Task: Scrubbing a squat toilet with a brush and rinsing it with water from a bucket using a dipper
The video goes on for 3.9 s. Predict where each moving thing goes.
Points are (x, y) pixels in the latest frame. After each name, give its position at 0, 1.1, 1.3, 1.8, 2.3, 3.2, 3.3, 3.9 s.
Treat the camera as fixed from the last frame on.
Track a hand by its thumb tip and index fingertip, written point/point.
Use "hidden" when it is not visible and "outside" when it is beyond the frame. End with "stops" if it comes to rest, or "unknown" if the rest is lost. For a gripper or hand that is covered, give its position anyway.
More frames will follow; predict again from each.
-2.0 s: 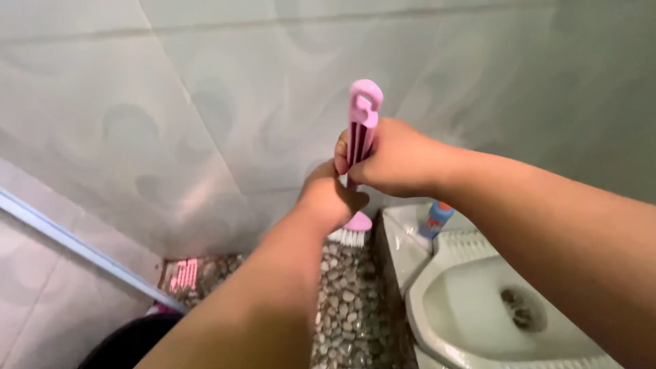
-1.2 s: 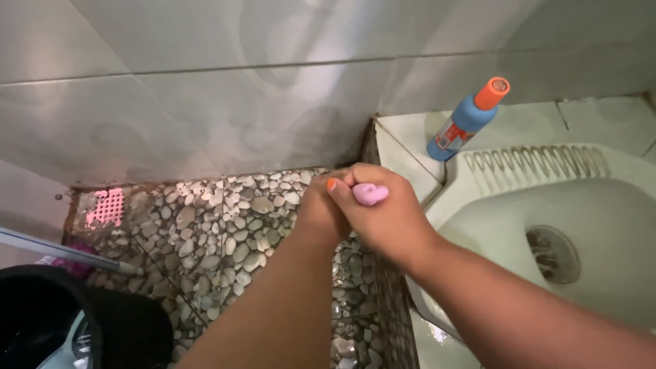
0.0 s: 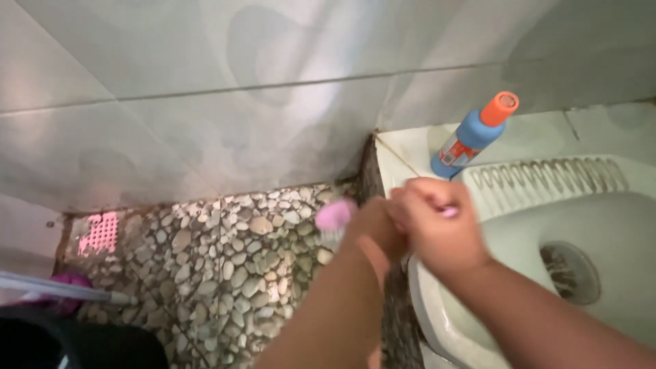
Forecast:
pink long-handled scrub brush: (374, 215) (340, 221) (343, 235) (307, 220) (245, 233) (227, 207) (229, 225) (186, 224)
left hand: (403, 225)/(400, 228) (372, 235)/(363, 233) (381, 234)/(378, 239) (332, 236)/(331, 239) (291, 239)/(296, 253) (272, 223)/(280, 228) (274, 224)/(283, 227) (224, 238)/(233, 244)
right hand: (397, 195)/(417, 222) (346, 211)/(350, 239) (363, 220)/(363, 250) (299, 201)/(302, 231) (262, 261)/(275, 289) (229, 206)/(237, 230) (227, 212)/(239, 237) (174, 216)/(182, 238)

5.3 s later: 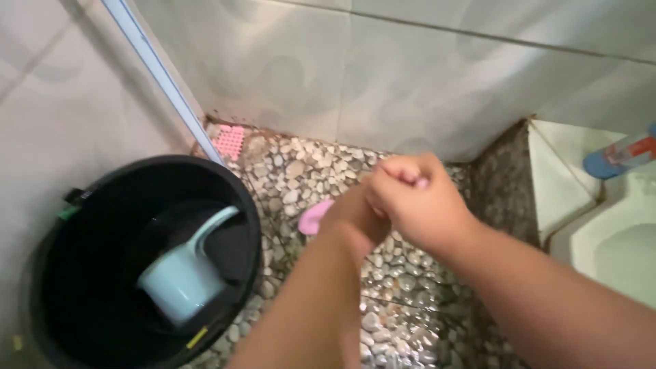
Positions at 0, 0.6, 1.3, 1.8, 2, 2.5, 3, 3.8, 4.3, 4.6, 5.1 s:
pink long-handled scrub brush: (354, 205) (360, 256) (351, 280) (345, 317) (356, 338) (370, 355) (373, 341) (423, 342) (440, 334) outside outside
left hand: (383, 219)/(383, 226) (387, 267)/(394, 278) (379, 297)/(387, 310) (402, 359)/outside (406, 352)/(407, 364) (406, 345)/(412, 356) outside/(421, 365) (430, 338)/(427, 332) (456, 358)/(448, 344) outside outside
right hand: (366, 181)/(375, 206) (379, 255)/(414, 284) (372, 284)/(403, 319) (350, 326)/(371, 362) outside outside outside outside outside outside outside

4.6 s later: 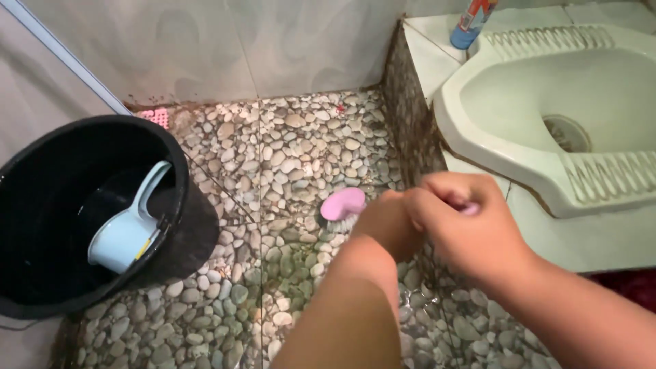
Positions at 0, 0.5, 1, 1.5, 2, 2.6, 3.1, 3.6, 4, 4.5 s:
pink long-handled scrub brush: (387, 207) (386, 198) (399, 200) (436, 209) (449, 224) (449, 232) (455, 221) (446, 218) (462, 243) (440, 247)
left hand: (409, 223)/(415, 233) (422, 214)/(430, 215) (428, 213)/(431, 206) (471, 225)/(475, 242) (472, 241)/(474, 253) (483, 252)/(487, 256) (478, 240)/(487, 254) (478, 237)/(471, 239) (506, 266)/(496, 275) (484, 270)/(478, 277)
right hand: (416, 202)/(447, 228) (415, 198)/(447, 217) (433, 201)/(462, 217) (481, 202)/(513, 241) (506, 215)/(561, 233) (507, 235)/(558, 272) (512, 224)/(533, 261) (497, 230)/(537, 267) (550, 254)/(573, 292) (520, 266)/(510, 288)

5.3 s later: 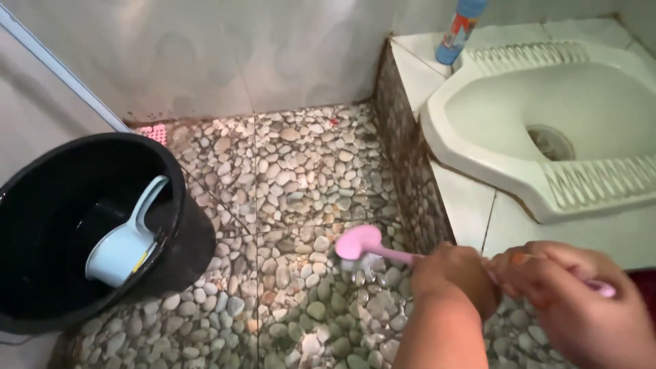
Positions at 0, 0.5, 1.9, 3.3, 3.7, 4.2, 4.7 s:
pink long-handled scrub brush: (425, 262) (400, 252) (354, 229) (264, 246) (240, 244) (234, 263) (222, 269)
left hand: (480, 285)/(469, 297) (456, 269)/(448, 277) (395, 245)/(398, 265) (311, 253)/(315, 256) (291, 247)/(298, 257) (294, 256)/(298, 265) (284, 256)/(289, 272)
right hand: (521, 269)/(556, 300) (479, 250)/(465, 273) (400, 238)/(405, 270) (278, 253)/(311, 274) (243, 249)/(264, 274) (242, 251)/(279, 271) (231, 252)/(248, 282)

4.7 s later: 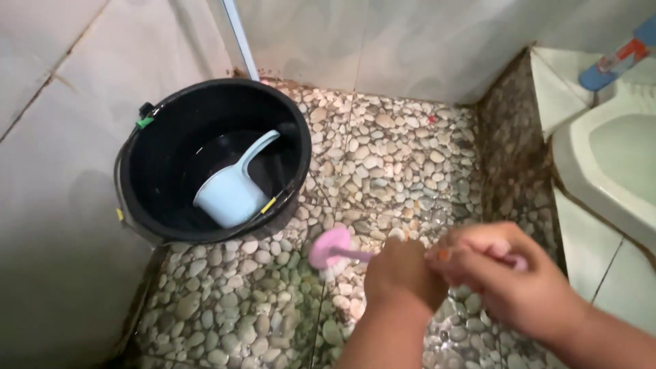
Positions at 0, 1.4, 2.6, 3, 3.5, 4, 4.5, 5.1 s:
pink long-handled scrub brush: (384, 257) (293, 278) (245, 275) (193, 267) (160, 270) (129, 305) (107, 314) (85, 333)
left hand: (431, 263)/(425, 277) (341, 300)/(346, 295) (291, 266)/(304, 282) (249, 267)/(252, 269) (197, 263)/(224, 266) (204, 288)/(211, 307) (187, 293)/(199, 301) (173, 313)/(182, 323)
right hand: (445, 255)/(463, 290) (329, 301)/(351, 331) (268, 267)/(309, 283) (209, 277)/(231, 306) (163, 277)/(183, 302) (118, 349)/outside outside outside

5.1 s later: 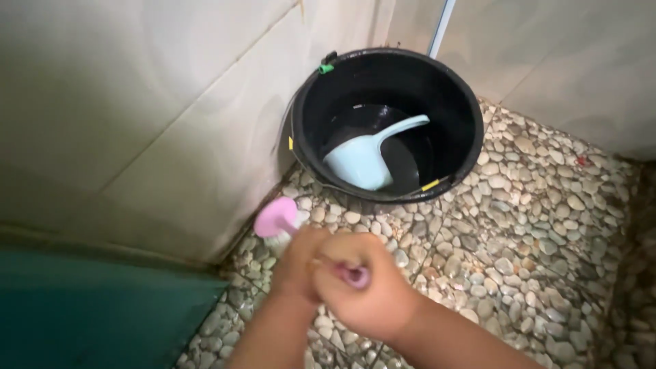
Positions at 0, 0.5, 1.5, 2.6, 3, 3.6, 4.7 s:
pink long-handled scrub brush: (301, 237) (334, 254) (456, 290) (517, 349) outside outside outside
left hand: (346, 250)/(343, 260) (366, 263)/(358, 282) (481, 309)/(469, 316) outside outside outside outside
right hand: (314, 266)/(339, 297) (360, 292)/(378, 310) (522, 333)/(564, 358) outside outside outside outside

